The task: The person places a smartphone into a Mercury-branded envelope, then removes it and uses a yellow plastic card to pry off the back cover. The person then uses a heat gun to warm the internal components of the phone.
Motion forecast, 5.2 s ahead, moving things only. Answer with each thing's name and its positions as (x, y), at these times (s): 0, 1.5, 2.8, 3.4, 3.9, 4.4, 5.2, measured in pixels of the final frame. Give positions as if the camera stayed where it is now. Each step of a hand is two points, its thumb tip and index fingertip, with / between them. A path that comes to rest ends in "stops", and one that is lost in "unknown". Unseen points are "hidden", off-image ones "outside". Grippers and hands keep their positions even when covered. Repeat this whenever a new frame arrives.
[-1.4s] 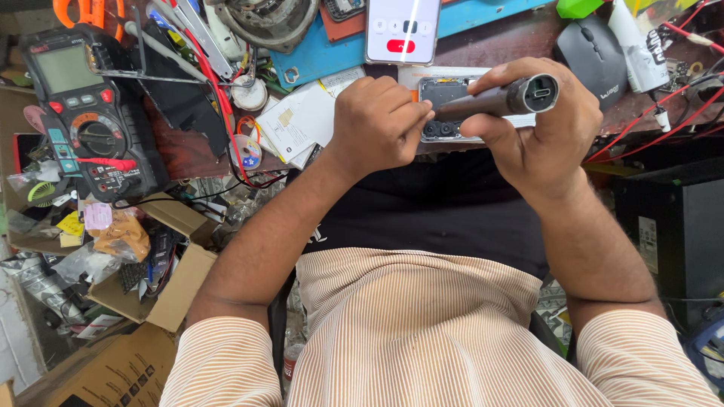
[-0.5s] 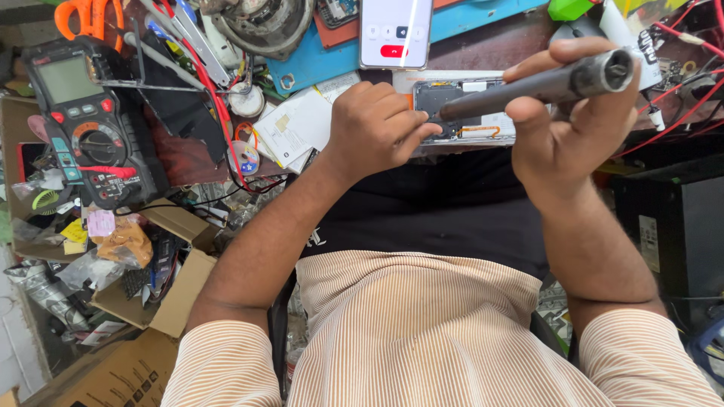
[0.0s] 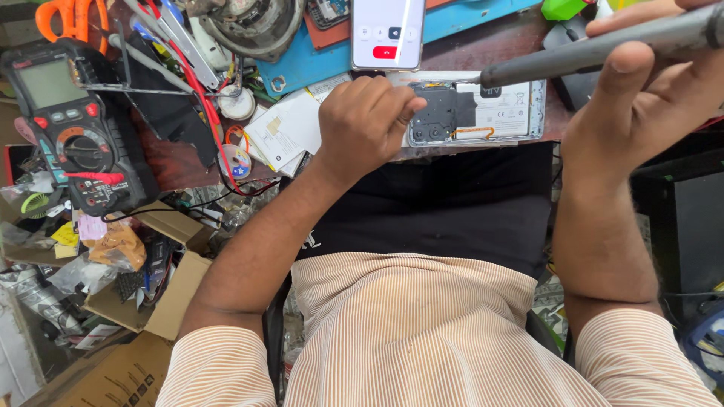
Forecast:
dark grey electric screwdriver: (600, 54) (552, 50) (524, 46) (540, 45) (539, 51) (534, 52) (547, 51)
left hand: (428, 102)/(407, 103) (436, 119)/(418, 111) stops
right hand: (607, 63)/(670, 1) (518, 72)/(582, 15) (500, 58)/(539, 13) (523, 53)/(575, 4) (517, 58)/(567, 12) (512, 61)/(565, 10) (521, 62)/(582, 6)

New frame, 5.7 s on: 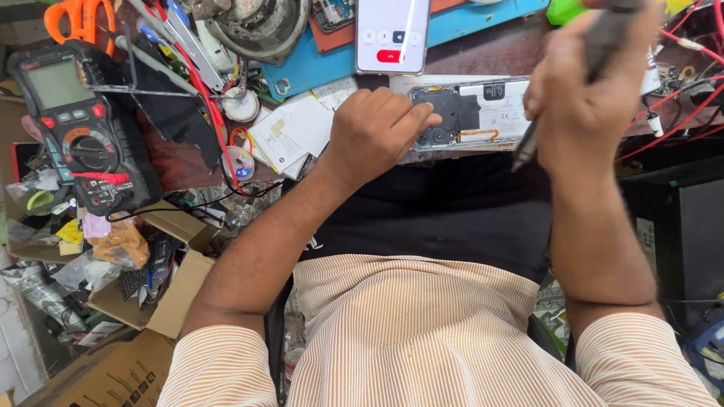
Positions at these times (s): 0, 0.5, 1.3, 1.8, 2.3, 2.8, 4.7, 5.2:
dark grey electric screwdriver: (575, 81) (461, 76) (443, 82) (475, 74) (467, 80) (510, 68) hidden (640, 109)
left hand: (438, 119)/(422, 108) (436, 118)/(420, 112) (435, 115)/(412, 122) (436, 114)/(422, 105) (425, 111)/(422, 102) (350, 57)/(361, 39) (322, 2)/outside (331, 38)/(319, 41)
right hand: (536, 52)/outside (451, 91)/(464, 63) (448, 99)/(448, 66) (455, 92)/(473, 57) (438, 104)/(462, 66) (457, 91)/(497, 63) (716, 48)/(713, 43) (670, 27)/(642, 54)

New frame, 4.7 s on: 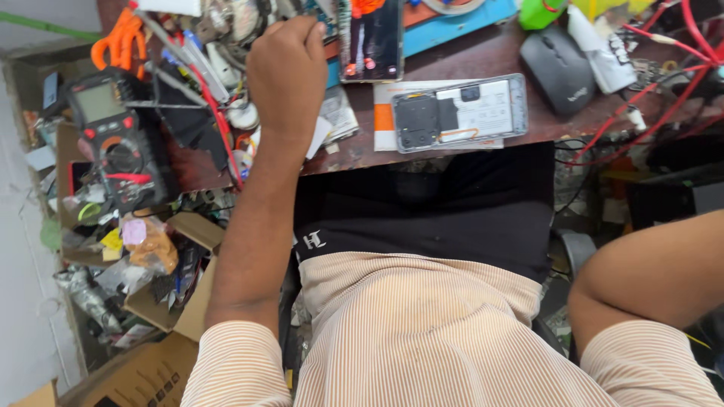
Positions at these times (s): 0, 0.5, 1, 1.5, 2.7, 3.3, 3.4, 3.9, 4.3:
dark grey electric screwdriver: hidden (619, 105) (575, 86) (564, 64) (530, 55) stops
opened smartphone with exposed battery: (459, 113) (459, 113) (463, 111) (432, 112) hidden (427, 122) stops
left hand: (318, 25)/(311, 23) (323, 54)/(314, 57) (471, 138)/(463, 102) (466, 146)/(448, 86) unknown
right hand: (686, 43)/(687, 40) (637, 27)/(617, 54) (608, 44)/(621, 41) (615, 43)/(630, 43) (567, 34)/(588, 23) (568, 40)/(595, 25) (568, 40)/(595, 27) stops

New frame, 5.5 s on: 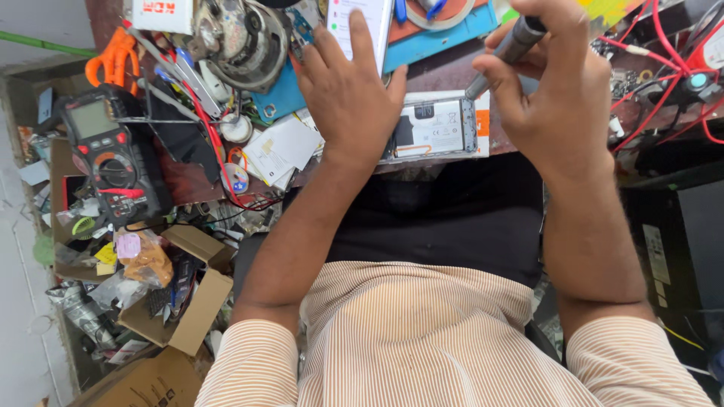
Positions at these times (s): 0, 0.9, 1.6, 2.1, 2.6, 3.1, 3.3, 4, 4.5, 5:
dark grey electric screwdriver: (506, 54) (510, 50) (500, 49) (504, 41) (497, 73) (484, 89) (480, 91) (511, 74) (499, 76) (488, 81)
opened smartphone with exposed battery: (416, 130) (416, 130) (411, 124) (408, 121) (409, 121) (401, 133) stops
smartphone with lit screen: (360, 23) outside outside stops
left hand: (401, 73)/(355, 18) outside (449, 105)/(443, 89) (452, 88)/(443, 87) (392, 103)/(387, 107) (282, 69)/(283, 71) (292, 54)/(294, 59) (346, 68)/(340, 71) (426, 128)/(422, 116) (451, 137)/(446, 128)
right hand: (482, 60)/(530, 12) (482, 55)/outside (485, 42)/outside (496, 29)/outside (483, 54)/outside (472, 69)/outside (466, 73)/outside (497, 55)/outside (485, 55)/(531, 8) (476, 61)/(523, 6)

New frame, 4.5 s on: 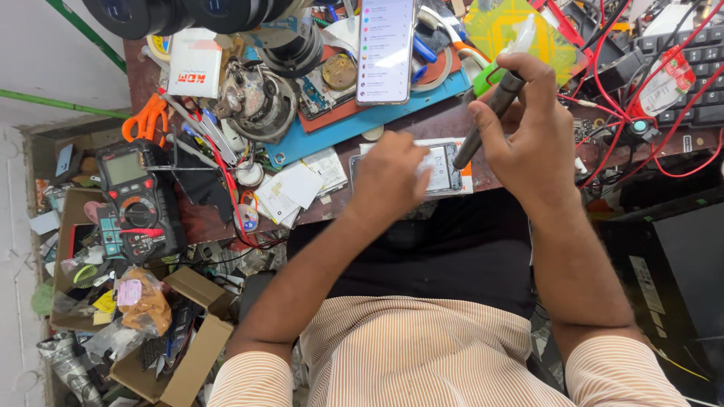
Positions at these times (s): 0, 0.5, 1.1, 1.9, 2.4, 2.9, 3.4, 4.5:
dark grey electric screwdriver: (488, 120) (478, 124) (472, 136) (482, 141) (479, 146) (467, 156) (458, 142) (471, 142)
left hand: (426, 168)/(422, 157) (449, 176)/(444, 168) (445, 171)/(440, 165) (441, 175)/(440, 172) (443, 178)/(443, 172) (439, 180)/(441, 168) (444, 176)/(434, 168) (445, 175)/(440, 165)
right hand: (474, 104)/(507, 67) (467, 109)/(501, 65) (453, 134)/(484, 101) (460, 139)/(494, 109) (458, 144)/(495, 111) (448, 161)/(473, 136) (441, 137)/(460, 97) (455, 137)/(478, 102)

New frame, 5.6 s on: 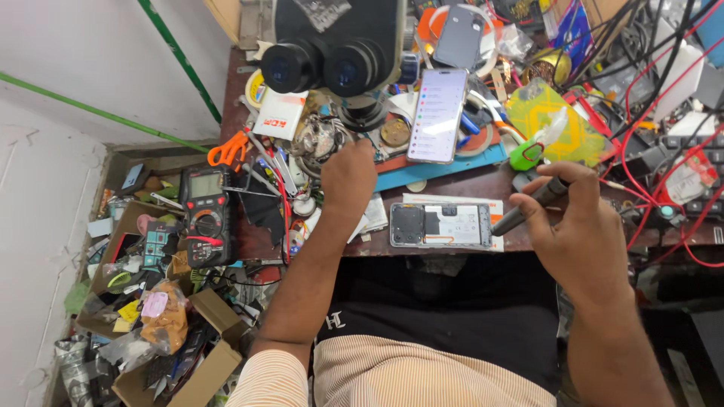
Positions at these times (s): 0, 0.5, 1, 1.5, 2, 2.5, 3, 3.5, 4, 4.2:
dark grey electric screwdriver: (529, 206) (525, 221) (521, 221) (513, 224) (507, 223) (511, 222) (527, 219) (530, 221) stops
left hand: (369, 148)/(365, 154) (444, 212)/(435, 199) (485, 264)/(485, 242) (485, 260)/(484, 241) (485, 249)/(479, 239) (486, 249)/(483, 238) (476, 234)/(471, 226) (366, 163)/(366, 163) (378, 162)/(371, 164) (407, 212)/(390, 205)
right hand: (517, 198)/(553, 172) (512, 207)/(545, 185) (506, 210)/(539, 193) (498, 220)/(522, 206) (491, 224)/(510, 207) (493, 222)/(515, 207) (520, 208)/(561, 193) (521, 208)/(569, 199) (532, 225)/(575, 212) (534, 232)/(571, 206)

